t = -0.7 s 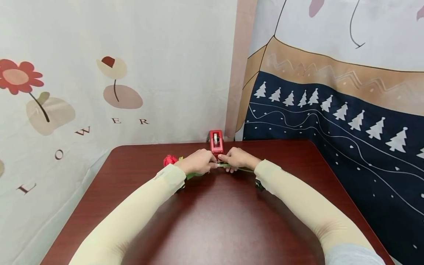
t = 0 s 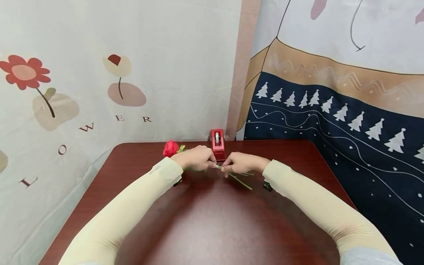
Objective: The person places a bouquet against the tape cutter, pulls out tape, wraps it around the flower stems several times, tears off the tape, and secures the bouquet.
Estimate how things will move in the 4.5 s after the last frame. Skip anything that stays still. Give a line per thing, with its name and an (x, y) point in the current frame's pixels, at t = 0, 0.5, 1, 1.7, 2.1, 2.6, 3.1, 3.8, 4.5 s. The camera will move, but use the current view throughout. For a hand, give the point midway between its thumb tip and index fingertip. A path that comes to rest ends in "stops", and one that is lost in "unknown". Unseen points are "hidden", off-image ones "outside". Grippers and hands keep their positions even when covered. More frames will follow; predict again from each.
bouquet of red and pink roses: (203, 160) (204, 158) (209, 141) (208, 137) (210, 137) (209, 135) (211, 135) (212, 137) (215, 138)
left hand: (208, 169) (209, 167) (211, 157) (214, 153) (213, 156) (212, 154) (212, 154) (212, 155) (215, 156)
right hand: (217, 174) (219, 175) (220, 162) (215, 161) (218, 160) (218, 157) (217, 160) (216, 164) (217, 165)

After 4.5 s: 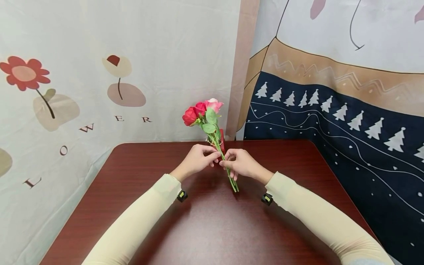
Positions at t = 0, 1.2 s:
bouquet of red and pink roses: (214, 138) (257, 140)
left hand: (214, 156) (202, 158)
right hand: (216, 165) (257, 164)

